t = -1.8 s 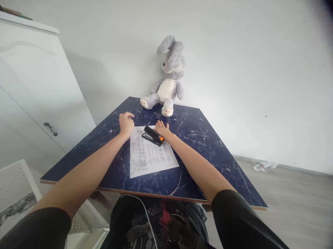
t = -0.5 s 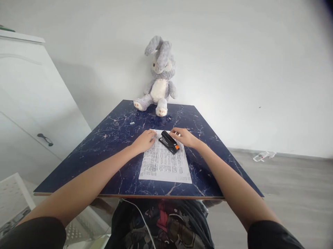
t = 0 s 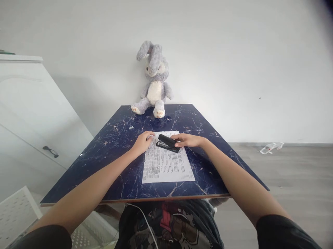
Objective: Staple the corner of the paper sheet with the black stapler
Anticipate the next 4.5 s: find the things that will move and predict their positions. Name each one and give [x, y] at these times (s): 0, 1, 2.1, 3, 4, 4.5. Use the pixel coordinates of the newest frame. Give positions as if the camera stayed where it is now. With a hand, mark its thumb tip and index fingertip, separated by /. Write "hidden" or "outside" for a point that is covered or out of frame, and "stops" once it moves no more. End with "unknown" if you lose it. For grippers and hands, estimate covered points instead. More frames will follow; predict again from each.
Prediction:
black stapler with orange button: [168, 143] [160, 138] [163, 143] [168, 144] stops
small strip of staples: [131, 128] [131, 128] [131, 128] hidden [151, 137] [155, 144]
left hand: [152, 137]/[156, 136] [157, 134]/[156, 135] [164, 146]/[160, 137] [134, 132]/[137, 132] [152, 137]/[157, 135] [156, 145]/[158, 142]
right hand: [173, 147]/[168, 145] [164, 141]/[154, 139] [160, 147]/[152, 142] [188, 129]/[183, 127] [188, 131]/[183, 131] [187, 132]/[182, 132]

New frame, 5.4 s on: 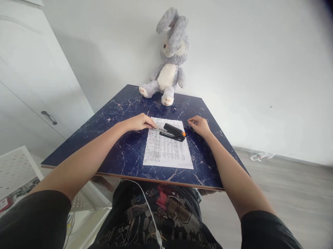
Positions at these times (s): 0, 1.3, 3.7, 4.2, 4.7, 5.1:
black stapler with orange button: [173, 133] [197, 131] [195, 136] [175, 135] [154, 134] [173, 133]
printed paper sheet: [168, 144] [165, 143] [188, 153] [168, 152] [144, 152] [168, 152]
left hand: [153, 129]/[158, 129] [163, 135]/[166, 126] [155, 111]/[150, 120] [154, 111]/[148, 120] [155, 112]/[149, 121] [160, 130]/[162, 129]
right hand: [190, 122]/[187, 122] [193, 131]/[199, 130] [189, 124]/[188, 120] unknown

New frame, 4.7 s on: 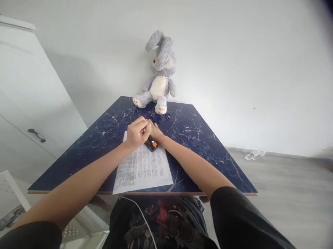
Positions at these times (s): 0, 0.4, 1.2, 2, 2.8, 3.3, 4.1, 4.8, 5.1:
black stapler with orange button: [151, 143] [169, 140] [169, 141] [162, 130] [168, 142] stops
printed paper sheet: [142, 163] [166, 161] [163, 159] stops
left hand: [151, 123]/[145, 133] [156, 139]/[158, 138] [154, 133]/[157, 133] [154, 123]/[155, 127] [164, 135]/[161, 138] [141, 124]/[143, 121] [155, 132]/[158, 132] [156, 141]/[158, 136] [156, 141]/[158, 136]
right hand: [145, 131]/[141, 123] [167, 131]/[163, 124] [178, 146]/[165, 135] [165, 134]/[154, 130] [161, 140]/[157, 130] [181, 124]/[179, 122] [165, 132]/[163, 130] [163, 133]/[161, 134] [163, 133]/[161, 135]

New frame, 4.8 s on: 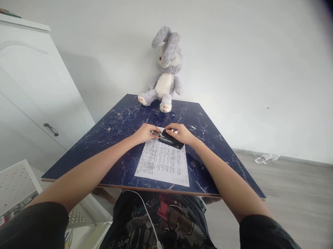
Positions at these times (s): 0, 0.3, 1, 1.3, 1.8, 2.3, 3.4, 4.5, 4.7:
black stapler with orange button: [172, 140] [172, 140] [172, 140] [172, 139] [171, 139] [172, 140] [170, 139] [187, 128] [186, 129]
left hand: [159, 138]/[161, 134] [159, 139]/[161, 134] [159, 137]/[160, 133] [159, 138]/[161, 133] [159, 137]/[161, 133] [159, 138]/[161, 133] [157, 145]/[161, 137] [166, 144]/[169, 136] [166, 145]/[170, 136]
right hand: [167, 131]/[164, 132] [167, 131]/[164, 132] [166, 131]/[164, 133] [166, 131]/[164, 133] [167, 131]/[164, 133] [166, 131]/[164, 134] [168, 144]/[164, 139] [183, 128]/[182, 125] [180, 130]/[178, 126]

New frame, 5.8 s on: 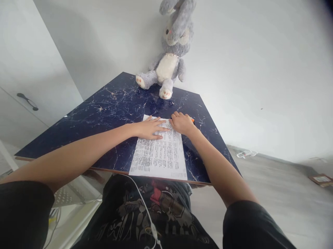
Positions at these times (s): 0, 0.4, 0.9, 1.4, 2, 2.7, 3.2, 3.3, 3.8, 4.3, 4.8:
black stapler with orange button: [183, 122] [186, 120] [161, 125] [192, 132] [173, 124] [139, 118] [151, 118] [159, 119] [168, 122] [172, 127] [172, 128]
printed paper sheet: [159, 147] [159, 147] [153, 153] [185, 152] [164, 145] [124, 141] [138, 141] [150, 141] [171, 144] [165, 143] [165, 143]
left hand: [162, 140]/[170, 132] [162, 139]/[168, 133] [154, 110]/[153, 115] [152, 108]/[151, 114] [143, 100]/[145, 105] [128, 86]/[133, 95] [144, 98]/[145, 105] [147, 103]/[148, 109] [145, 110]/[148, 115] [153, 118]/[155, 116] [152, 110]/[154, 114]
right hand: [169, 120]/[171, 120] [186, 117]/[187, 115] [159, 122]/[162, 120] [192, 121]/[195, 127] [171, 117]/[168, 110] [141, 107]/[137, 101] [152, 126]/[151, 119] [161, 127]/[160, 121] [171, 127]/[169, 124] [180, 134]/[173, 129] [182, 130]/[175, 130]

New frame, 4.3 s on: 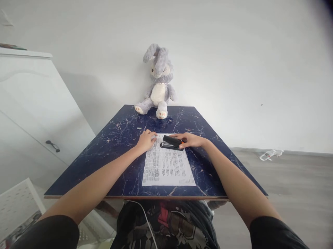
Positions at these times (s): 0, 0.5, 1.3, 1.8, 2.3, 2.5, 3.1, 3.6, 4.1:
black stapler with orange button: [173, 143] [173, 143] [169, 133] [168, 133] [170, 140] [170, 143] [173, 142] stops
small strip of staples: [139, 129] [139, 129] [139, 129] [139, 129] [139, 129] [139, 129] hidden hidden [160, 140]
left hand: [155, 138]/[156, 135] [152, 131]/[155, 134] [151, 125]/[155, 129] [157, 131]/[160, 130] [159, 132]/[155, 132] [164, 137]/[156, 138] [142, 133]/[145, 127] [143, 133]/[147, 133] [159, 141]/[161, 142]
right hand: [179, 148]/[173, 145] [181, 145]/[176, 146] [175, 137]/[167, 129] [173, 136]/[163, 134] [168, 145]/[167, 137] [167, 144]/[163, 138] [194, 131]/[193, 131] [194, 132]/[190, 130] [195, 134]/[189, 131]

